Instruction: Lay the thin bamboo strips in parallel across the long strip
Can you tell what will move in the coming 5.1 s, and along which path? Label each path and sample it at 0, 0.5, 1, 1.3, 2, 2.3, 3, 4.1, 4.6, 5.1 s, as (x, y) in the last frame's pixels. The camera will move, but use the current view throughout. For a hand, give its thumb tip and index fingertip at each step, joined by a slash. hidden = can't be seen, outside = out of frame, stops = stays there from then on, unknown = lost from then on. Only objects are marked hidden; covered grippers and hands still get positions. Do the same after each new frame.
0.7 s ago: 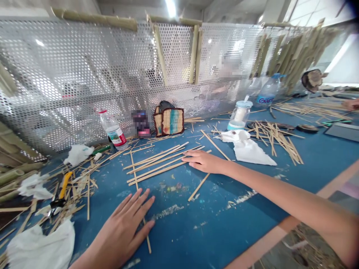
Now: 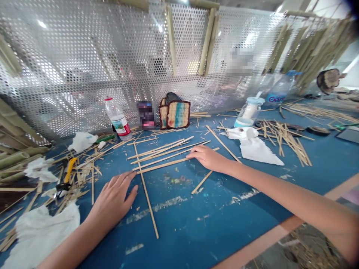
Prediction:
thin pale bamboo strip: (172, 155) (172, 155) (172, 155) (172, 155) (169, 156) (170, 158) (173, 162) (171, 163) stops
left hand: (137, 186)/(136, 174) (135, 185)/(136, 183) (136, 183)/(135, 183) (136, 183)/(136, 183) (134, 173)/(135, 171) (133, 173)/(135, 173) (135, 178)/(137, 177) (132, 179)/(135, 178) (131, 173)/(137, 164) (131, 173)/(134, 165)
right hand: (196, 156)/(186, 160) (195, 160)/(188, 163) (193, 162)/(188, 164) (192, 162)/(187, 162) (209, 142)/(209, 141) (211, 143)/(212, 144) (213, 146)/(217, 148) (210, 146)/(216, 148) (209, 144)/(204, 143) (206, 145)/(202, 144)

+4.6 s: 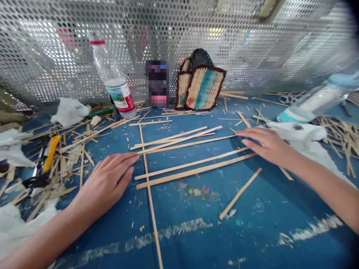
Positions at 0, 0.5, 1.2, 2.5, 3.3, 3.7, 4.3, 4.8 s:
thin darker bamboo strip: (187, 145) (185, 145) (184, 148) (188, 157) (184, 157) stops
flat bamboo strip: (181, 140) (181, 140) (181, 140) (181, 140) (175, 142) (175, 143) (175, 145) (174, 152)
left hand: (132, 170)/(141, 157) (132, 169)/(137, 155) (130, 172)/(139, 156) (129, 175)/(142, 165) (136, 152)/(133, 153) (135, 152)/(134, 151) (133, 159)/(135, 157) (132, 164)/(137, 160)
right hand: (244, 140)/(235, 136) (240, 141)/(230, 138) (245, 143)/(234, 142) (246, 145)/(237, 142) (220, 133)/(215, 135) (220, 134)/(215, 136) (220, 136)/(217, 138) (218, 139)/(215, 142)

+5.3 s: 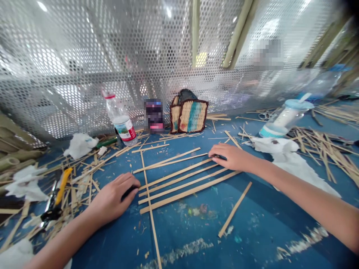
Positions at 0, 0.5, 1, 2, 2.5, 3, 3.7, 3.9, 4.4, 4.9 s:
left hand: (136, 188)/(139, 189) (135, 173)/(133, 170) (133, 170)/(131, 170) (140, 173)/(140, 168) (141, 174)/(140, 171) (139, 173)/(137, 175) (141, 174)/(140, 171) (141, 175)/(140, 172) (141, 178)/(139, 176) (141, 178)/(140, 174)
right hand: (212, 158)/(209, 159) (206, 153)/(203, 153) (214, 150)/(208, 153) (210, 151)/(207, 152) (210, 151)/(207, 153) (208, 152)/(206, 153) (212, 154)/(207, 153) stops

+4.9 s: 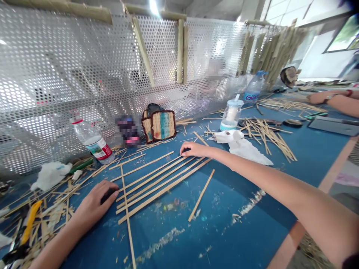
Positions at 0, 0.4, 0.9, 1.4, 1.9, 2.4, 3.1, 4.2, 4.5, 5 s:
thin bamboo strip: (143, 167) (143, 167) (143, 166) (148, 166) (149, 165) (150, 164) (149, 171) stops
left hand: (119, 192)/(120, 190) (120, 193)/(120, 191) (109, 186)/(108, 182) (111, 187)/(117, 183) (112, 186)/(116, 176) (115, 189)/(120, 178) (108, 190)/(114, 188) (104, 194)/(107, 195) (112, 193)/(115, 194) (115, 191)/(116, 193)
right hand: (183, 156)/(181, 156) (183, 156)/(182, 156) (179, 152)/(173, 151) (180, 154)/(174, 152) (181, 153)/(175, 149) (183, 151)/(178, 151) (182, 152)/(179, 155) (183, 148)/(185, 153) (184, 150)/(184, 154) (184, 152)/(183, 157)

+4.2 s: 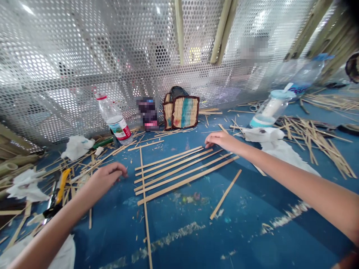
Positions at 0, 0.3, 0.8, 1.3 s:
left hand: (123, 172)/(126, 174) (131, 173)/(132, 174) (133, 172)/(133, 173) (132, 174)/(131, 177)

